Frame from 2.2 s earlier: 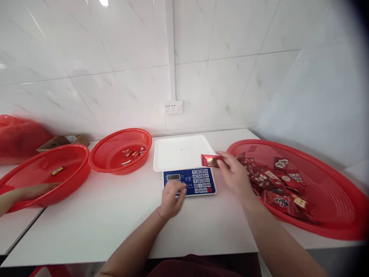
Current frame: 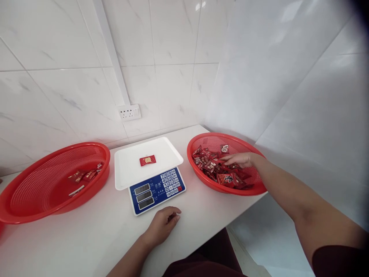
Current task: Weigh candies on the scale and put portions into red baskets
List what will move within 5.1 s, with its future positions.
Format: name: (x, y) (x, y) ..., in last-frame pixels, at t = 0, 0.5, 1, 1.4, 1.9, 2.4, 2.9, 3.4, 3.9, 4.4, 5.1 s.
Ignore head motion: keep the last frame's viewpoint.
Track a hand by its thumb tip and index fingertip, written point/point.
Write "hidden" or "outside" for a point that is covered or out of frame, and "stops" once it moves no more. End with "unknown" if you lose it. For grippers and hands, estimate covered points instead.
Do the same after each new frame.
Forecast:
bunch of small red candies: hidden hidden (205, 153) (159, 159) (156, 154) (151, 166) stops
red candy packet with black and white print: hidden hidden hidden hidden hidden hidden hidden hidden hidden (223, 162) (158, 154)
right hand: (224, 164)/(219, 163) (222, 162)/(217, 157) (196, 145)/(196, 148) (150, 157)/(150, 153) (150, 148)/(148, 147) (156, 146)/(155, 144) (157, 171)/(152, 170) (199, 146)/(195, 143) (225, 156)/(221, 156) (224, 169)/(217, 157) (158, 156)/(157, 146)

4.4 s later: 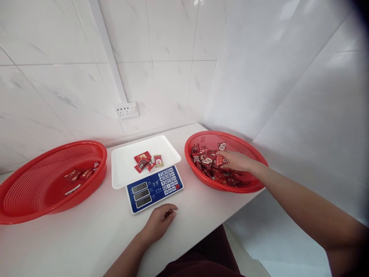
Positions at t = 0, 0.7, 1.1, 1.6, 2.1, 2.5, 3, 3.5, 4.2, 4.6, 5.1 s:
red candy packet with black and white print: (220, 160) (155, 152) (154, 156) stops
red and white candy packet: hidden hidden hidden hidden hidden hidden (189, 145) (157, 165) (157, 165) (158, 165) (170, 187)
left hand: (174, 213)/(178, 210) (174, 216)/(178, 211) (173, 215)/(177, 211) (174, 213)/(178, 211) (174, 213)/(178, 210) (174, 213)/(178, 210) (174, 216)/(178, 211) (174, 217)/(179, 211) (176, 216)/(181, 212) (162, 176)/(161, 166) (169, 177)/(173, 173)
right hand: (221, 167)/(214, 155) (155, 154)/(154, 144) (189, 145)/(185, 140) (217, 162)/(210, 160) (218, 149)/(217, 149) (211, 162)/(203, 156) (187, 147)/(187, 143) (162, 165)/(157, 151) (178, 207)/(175, 203) stops

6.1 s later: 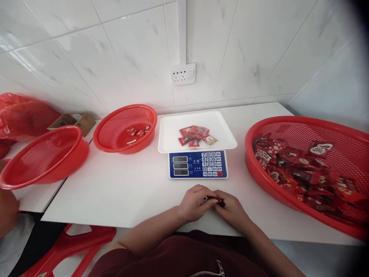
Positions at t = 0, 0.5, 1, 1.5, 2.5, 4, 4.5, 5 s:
red and white candy packet: (218, 201) (215, 197) (213, 198) (359, 165) hidden hidden hidden hidden
small orange-red candy: hidden hidden hidden hidden (247, 149) (201, 140) stops
red plastic basket: (45, 157) (45, 157) (45, 157) (45, 157) (45, 157) (45, 157) (100, 126) (116, 128)
left hand: (217, 200)/(218, 199) (212, 195)/(213, 195) (216, 198)/(216, 200) (219, 201)/(221, 200) (215, 204)/(220, 203) (121, 146)/(114, 144) (121, 131)/(108, 123) (138, 140)/(133, 138)
right hand: (212, 200)/(208, 201) (209, 200)/(213, 205) (208, 200)/(215, 208) (341, 168)/(337, 165) (252, 151)/(254, 154) (211, 190)/(210, 194) stops

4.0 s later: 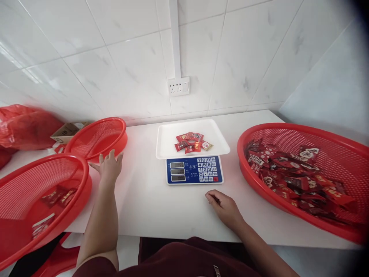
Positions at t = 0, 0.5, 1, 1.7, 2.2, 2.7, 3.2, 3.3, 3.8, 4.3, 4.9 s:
red candy packet with black and white print: (197, 136) (197, 136) (197, 136) (197, 136) (197, 136) (197, 136) (197, 136) (197, 136) (191, 135) (193, 135) (187, 136)
red plastic basket: (97, 140) (103, 135) (117, 136) (129, 136) (123, 135) stops
handful of red candies: hidden hidden hidden hidden hidden (184, 143) (146, 128) (143, 130) (126, 142) stops
few red and orange candies: hidden hidden hidden hidden hidden hidden hidden hidden (184, 139) (148, 128) (143, 129)
left hand: (121, 153)/(114, 151) (122, 139)/(110, 131) (137, 147)/(133, 145) (143, 148)/(142, 149) (165, 145)/(162, 136) (191, 146)/(194, 143) (148, 126)/(148, 126) (153, 130)/(151, 125) (187, 142)/(189, 135) (156, 131)/(155, 124) (149, 130)/(148, 125)
right hand: (207, 195)/(206, 199) (208, 195)/(206, 199) (207, 195)/(207, 200) (207, 195)/(207, 200) (207, 195)/(206, 200) (207, 195)/(207, 201) (206, 195)/(206, 200) (207, 187)/(205, 190) (192, 146)/(192, 137) (194, 139)/(193, 132) (183, 141)/(182, 130)

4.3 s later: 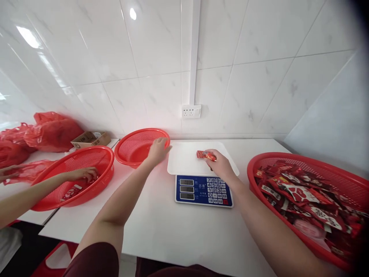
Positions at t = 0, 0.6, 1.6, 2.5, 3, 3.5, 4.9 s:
few red and orange candies: (165, 143) (162, 143) (153, 139) (150, 147) stops
left hand: (171, 146)/(170, 140) (165, 145)/(164, 141) (162, 141)/(159, 134) (206, 203)/(209, 201) (207, 205)/(210, 204) (209, 210)/(213, 209) (199, 167)/(199, 165)
right hand: (206, 158)/(204, 151) (194, 158)/(194, 149) (236, 190)/(230, 171) (306, 208)/(291, 205) unknown

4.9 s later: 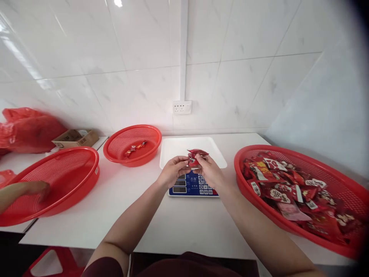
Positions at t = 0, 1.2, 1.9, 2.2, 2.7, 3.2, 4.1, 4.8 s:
long red candy packet: hidden hidden hidden hidden hidden hidden (267, 158) (187, 155)
left hand: (189, 161)/(189, 160) (187, 189)/(193, 186) (206, 224)/(212, 226) (206, 223)/(211, 224) (206, 222)/(211, 223) (206, 222)/(211, 223) (205, 227)/(212, 226) (198, 211)/(205, 197)
right hand: (196, 153)/(193, 152) (223, 171)/(221, 158) (275, 190)/(260, 179) (276, 188)/(275, 191) (258, 198)/(247, 183) (267, 180)/(266, 174) (258, 161)/(261, 160) (200, 170)/(200, 162)

